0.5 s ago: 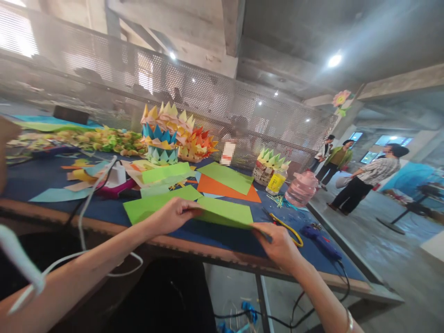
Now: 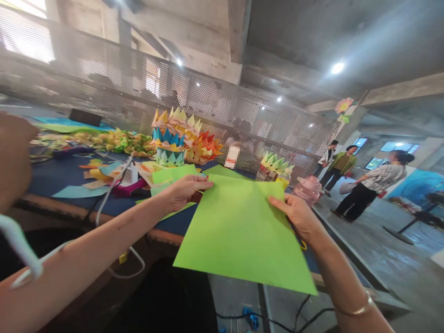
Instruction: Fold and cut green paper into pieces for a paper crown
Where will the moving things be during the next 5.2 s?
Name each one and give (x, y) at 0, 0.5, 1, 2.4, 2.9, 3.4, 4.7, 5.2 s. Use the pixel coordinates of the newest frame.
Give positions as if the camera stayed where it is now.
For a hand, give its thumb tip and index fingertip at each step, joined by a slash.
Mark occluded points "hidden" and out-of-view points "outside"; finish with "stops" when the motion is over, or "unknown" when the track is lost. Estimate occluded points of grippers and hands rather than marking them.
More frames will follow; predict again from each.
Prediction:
green paper sheet: (243, 228) (226, 232) (225, 210) (223, 215) (222, 214) (222, 213) (218, 212) (219, 212)
left hand: (218, 185)/(214, 191) (209, 210)/(213, 200) (207, 210)/(215, 210) (203, 203)/(193, 208) (201, 204)/(196, 209) (208, 220)/(227, 214) (227, 253)/(230, 227) (226, 253)/(230, 227)
right hand: (266, 199)/(263, 200) (247, 216)/(247, 213) (248, 200)/(240, 197) (245, 214)/(249, 223) (244, 216)/(246, 217) stops

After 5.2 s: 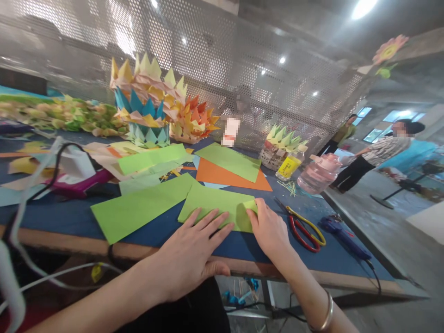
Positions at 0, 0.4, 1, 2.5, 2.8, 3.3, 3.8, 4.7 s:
green paper sheet: (219, 207) (221, 208) (221, 206) (224, 209) (225, 209) (223, 211) (224, 210) (226, 224)
left hand: (232, 270)/(235, 228) (232, 267)/(235, 228) (216, 273)/(233, 231) (191, 273)/(194, 219) (183, 271)/(191, 225) (187, 277)/(192, 222) (199, 217)/(199, 195) (184, 231)/(204, 230)
right hand: (251, 210)/(252, 207) (275, 210)/(272, 198) (202, 286)/(213, 219) (188, 298)/(205, 221) (192, 290)/(207, 217) (257, 232)/(257, 216) (241, 219)/(244, 198) (252, 249)/(246, 237)

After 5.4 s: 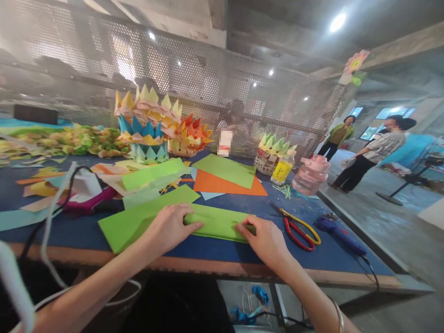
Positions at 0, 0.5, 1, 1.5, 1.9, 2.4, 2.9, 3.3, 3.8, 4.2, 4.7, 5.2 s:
green paper sheet: (219, 223) (219, 223) (219, 222) (217, 222) (216, 220) (216, 223) (219, 223) (220, 224) (220, 224) (221, 224) (224, 223) (235, 257)
green paper strip: (142, 218) (142, 218) (142, 218) (142, 218) (142, 218) (142, 218) (142, 218) (142, 218) (142, 218) (158, 210) (186, 184) (233, 204)
left hand: (203, 220)/(193, 225) (201, 222)/(191, 227) (195, 241)/(217, 228) (218, 291)/(220, 235) (217, 291)/(219, 235) (215, 285)/(220, 235) (193, 281)/(196, 232) (188, 277)/(189, 231) (164, 225)/(162, 201) (160, 215)/(147, 199) (156, 185)/(155, 177) (236, 191)/(233, 188)
right hand: (237, 224)/(242, 231) (237, 228)/(241, 230) (237, 227)/(242, 230) (237, 226)/(241, 229) (223, 227)/(224, 212) (239, 232)/(244, 209) (264, 235)/(263, 215) (264, 235)/(263, 215) (273, 237)/(265, 223) (255, 233)/(253, 217) (243, 238)/(249, 224) (275, 258)/(268, 239)

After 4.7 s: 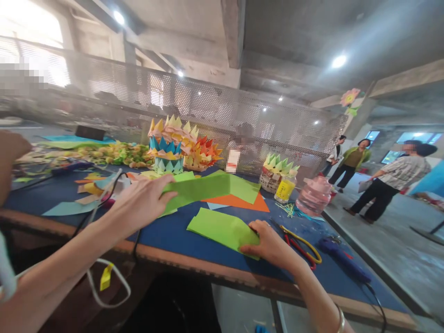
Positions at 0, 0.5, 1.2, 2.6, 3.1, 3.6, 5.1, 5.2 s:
green paper sheet: (224, 231) (231, 259) (208, 217) (209, 241) (207, 240) (207, 234) (202, 237) (202, 237)
green paper strip: (196, 190) (234, 215) (241, 216) stops
red and yellow scissors: (299, 245) (299, 245) (296, 242) hidden hidden (196, 331) (202, 321) (201, 323)
left hand: (174, 190)/(173, 184) (237, 203)/(236, 201) (214, 208)/(216, 207) (185, 249)/(223, 243) (185, 261)/(221, 251) (190, 257)/(222, 244) (181, 274)/(208, 264) (183, 276)/(209, 264)
right hand: (241, 247)/(247, 235) (267, 264)/(261, 247) (295, 239)/(294, 231) unknown

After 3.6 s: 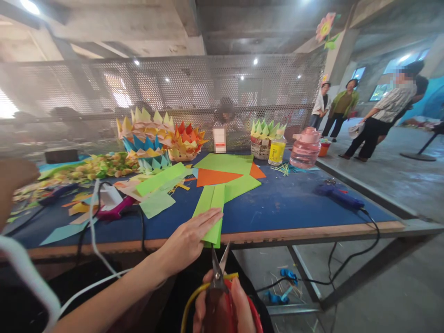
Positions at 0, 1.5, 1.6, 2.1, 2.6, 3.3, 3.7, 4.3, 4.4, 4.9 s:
green paper sheet: (210, 212) (205, 215) (205, 215) (206, 217) (205, 216) (205, 216) (202, 222) (201, 222) (201, 223) (200, 226)
red and yellow scissors: (219, 287) (223, 277) (223, 278) (226, 290) (221, 287) (221, 269) (211, 282) (213, 269) (215, 267) (216, 269)
left hand: (197, 234)/(224, 215) (194, 250)/(214, 235) (195, 251)/(215, 235) (199, 249)/(215, 231) (199, 241)/(213, 231) (195, 243)/(219, 226) (181, 253)/(209, 235) (183, 252)/(208, 234) (181, 253)/(209, 235) (177, 251)/(212, 227)
right hand: (235, 276)/(204, 280) (240, 257)/(209, 273) (241, 259)/(209, 273) (245, 277)/(213, 292) (237, 267)/(205, 284) (225, 252)/(204, 288) (220, 264)/(188, 299) (226, 247)/(194, 280) (228, 245)/(197, 277) (231, 247)/(199, 278)

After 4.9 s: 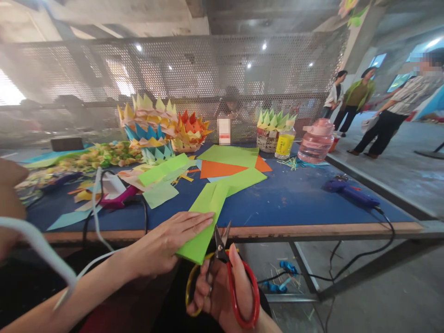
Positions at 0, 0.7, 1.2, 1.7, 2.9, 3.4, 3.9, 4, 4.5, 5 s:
green paper sheet: (205, 219) (202, 223) (194, 236) (195, 236) (195, 237) (193, 236) (183, 255) (182, 256) (181, 255) (179, 264)
red and yellow scissors: (221, 264) (220, 264) (218, 262) (216, 257) (219, 250) (219, 252) (212, 267) (212, 264) (217, 257) (221, 260)
left hand: (181, 242)/(216, 221) (185, 260)/(212, 228) (224, 210)/(230, 194) (221, 213)/(228, 199) (221, 209)/(229, 197) (224, 202)/(227, 190) (218, 217)/(225, 202) (218, 217)/(226, 201) (218, 217)/(225, 202) (217, 224)/(225, 207)
right hand: (236, 241)/(203, 271) (231, 243)/(199, 270) (231, 239)/(199, 268) (225, 237)/(196, 263) (232, 230)/(196, 246) (231, 231)/(193, 239) (216, 248)/(181, 258) (219, 245)/(185, 261) (233, 237)/(196, 259) (235, 238)/(201, 262)

